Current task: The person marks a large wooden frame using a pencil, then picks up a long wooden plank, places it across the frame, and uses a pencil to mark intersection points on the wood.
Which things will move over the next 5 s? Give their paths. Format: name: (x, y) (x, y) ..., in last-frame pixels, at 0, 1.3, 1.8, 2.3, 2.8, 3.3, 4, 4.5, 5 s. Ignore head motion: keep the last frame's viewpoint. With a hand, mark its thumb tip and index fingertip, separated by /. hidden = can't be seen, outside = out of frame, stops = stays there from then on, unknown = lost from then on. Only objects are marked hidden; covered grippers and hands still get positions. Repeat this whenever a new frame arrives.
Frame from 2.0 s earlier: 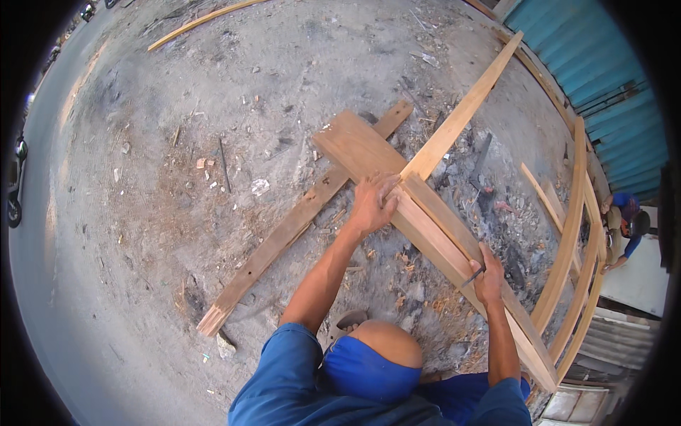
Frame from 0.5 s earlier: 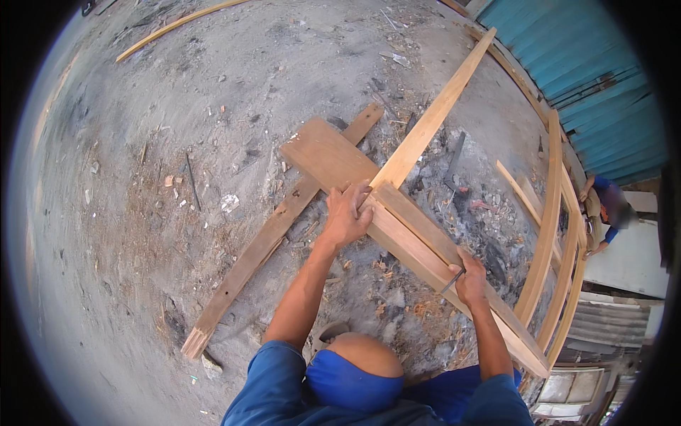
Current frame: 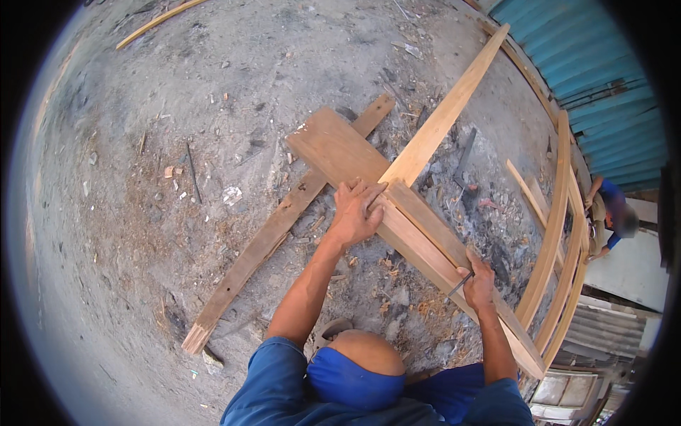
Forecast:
black pencil: (460, 284) (459, 285) (476, 277) (411, 252) stops
left hand: (377, 210)/(382, 183) (388, 192)/(379, 185) (391, 188)/(378, 184) stops
right hand: (460, 269)/(468, 251) (459, 269)/(468, 251) (466, 260)/(477, 240) (400, 236)/(405, 226) (396, 229)/(401, 225) stops

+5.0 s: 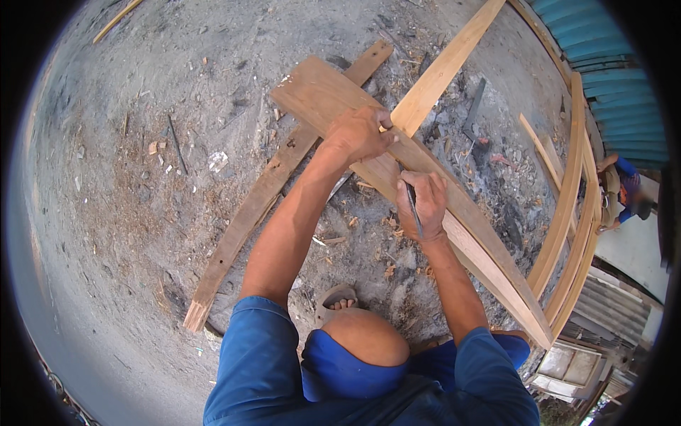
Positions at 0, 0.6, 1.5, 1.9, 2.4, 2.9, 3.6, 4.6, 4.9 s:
black pencil: (414, 210) (411, 210) (414, 208) (414, 209) (415, 208) (414, 209) (411, 208) (438, 183) (441, 185)
long narrow brown wooden plank: (462, 206) (462, 205) (464, 206) (463, 206) (464, 205) (463, 205) (464, 205) (473, 214) (472, 214)
right hand: (400, 185)/(404, 179) (400, 185)/(401, 178) (401, 185)/(406, 178) (400, 186)/(405, 178) (401, 187)/(406, 178) (400, 186)/(403, 177) (400, 184)/(402, 177) (413, 165)/(412, 162) (415, 162)/(413, 160)

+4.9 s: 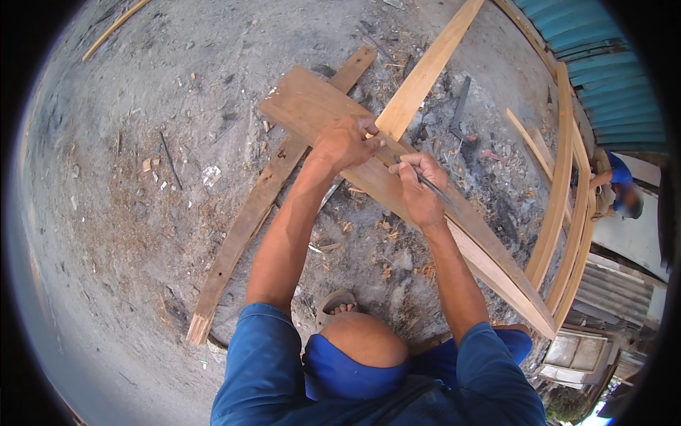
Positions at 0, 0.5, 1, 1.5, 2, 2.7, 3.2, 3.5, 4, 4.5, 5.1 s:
black pencil: (429, 185) (426, 186) (427, 186) (406, 204) (404, 204) (403, 205) (398, 200) (448, 216) (539, 262) (528, 276) (519, 286)
long narrow brown wooden plank: (462, 211) (462, 212) (463, 213) (460, 211) (458, 209) (459, 209) (463, 213) (482, 229) (464, 227) (479, 238) (455, 223)
left hand: (380, 144)/(370, 136) (380, 144)/(368, 137) (379, 145)/(367, 137) (380, 144)/(371, 136) (379, 145)/(370, 136) (379, 144)/(369, 139) (377, 143)/(367, 137) (373, 146)/(362, 136) (352, 126)/(341, 121) (276, 111)/(274, 100) (320, 116)/(306, 115)
right hand: (402, 165)/(400, 163) (399, 170)/(398, 167) (398, 171)/(398, 169) (389, 185)/(392, 177) (387, 183)/(390, 175) (387, 183)/(390, 176) (386, 181)/(387, 173) (438, 190)/(441, 174) (531, 257)/(534, 248) (521, 291)/(532, 279) (514, 291)/(525, 274)

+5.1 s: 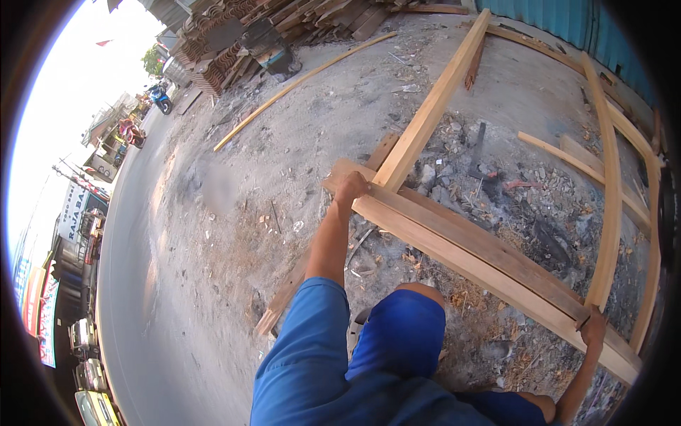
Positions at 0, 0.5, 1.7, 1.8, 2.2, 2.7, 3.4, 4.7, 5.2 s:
black pencil: (583, 322) (583, 329) (577, 329) (576, 329) (583, 330) (604, 353) (580, 358) stops
long narrow brown wooden plank: (479, 251) (509, 260) (541, 291) (541, 291) (549, 294) (568, 311) stops
left hand: (368, 187)/(361, 188) (399, 186)/(393, 184) (351, 176)/(347, 178) (355, 169)/(351, 161) (558, 284)/(564, 251) (555, 315)/(554, 282) stops
right hand: (577, 329)/(591, 305) (575, 330)/(585, 311) (583, 322)/(588, 322) (583, 320)/(587, 322) (586, 326)/(587, 323) (612, 335)/(609, 333) (581, 344)/(585, 339) stops

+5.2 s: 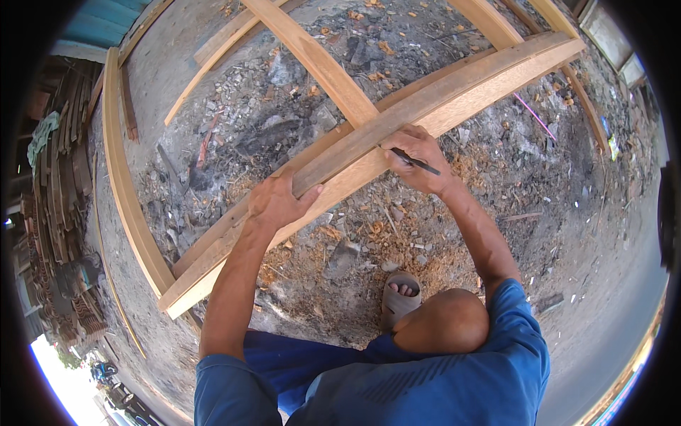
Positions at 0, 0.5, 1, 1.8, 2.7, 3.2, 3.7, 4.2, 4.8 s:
black pencil: (415, 162) (416, 162) (426, 154) (414, 126) (417, 130) (422, 151) (420, 151) stops
right hand: (391, 156)/(390, 147) (391, 155)/(390, 147) (398, 148)/(393, 139) (390, 135)/(387, 132) (390, 139)/(387, 134) (393, 148)/(391, 142) stops

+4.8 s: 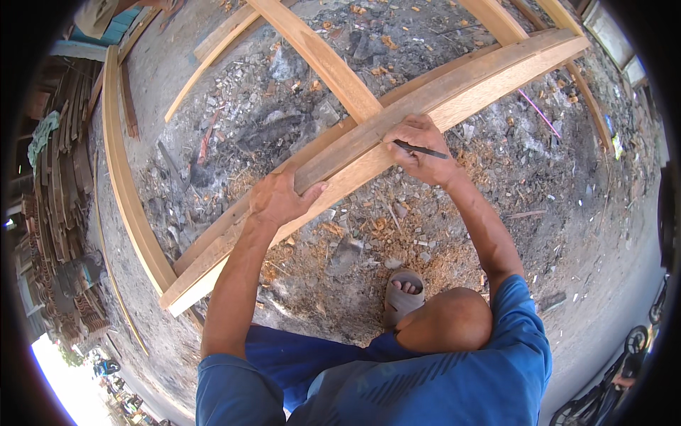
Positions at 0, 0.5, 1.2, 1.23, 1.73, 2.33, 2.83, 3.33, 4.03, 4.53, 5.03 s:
black pencil: (420, 149) (424, 146) (424, 147) (422, 147) (423, 148) (435, 142) (414, 125) (415, 123) (439, 142) (421, 148) (408, 146)
right hand: (394, 146)/(393, 141) (396, 145)/(394, 139) (395, 145)/(393, 140) (395, 145)/(393, 140) (393, 146)/(393, 142) (408, 138)/(405, 128) (389, 133)/(385, 130) (391, 134)/(388, 131) (408, 138)/(405, 130) (399, 147)/(396, 144) (393, 144)/(392, 140)

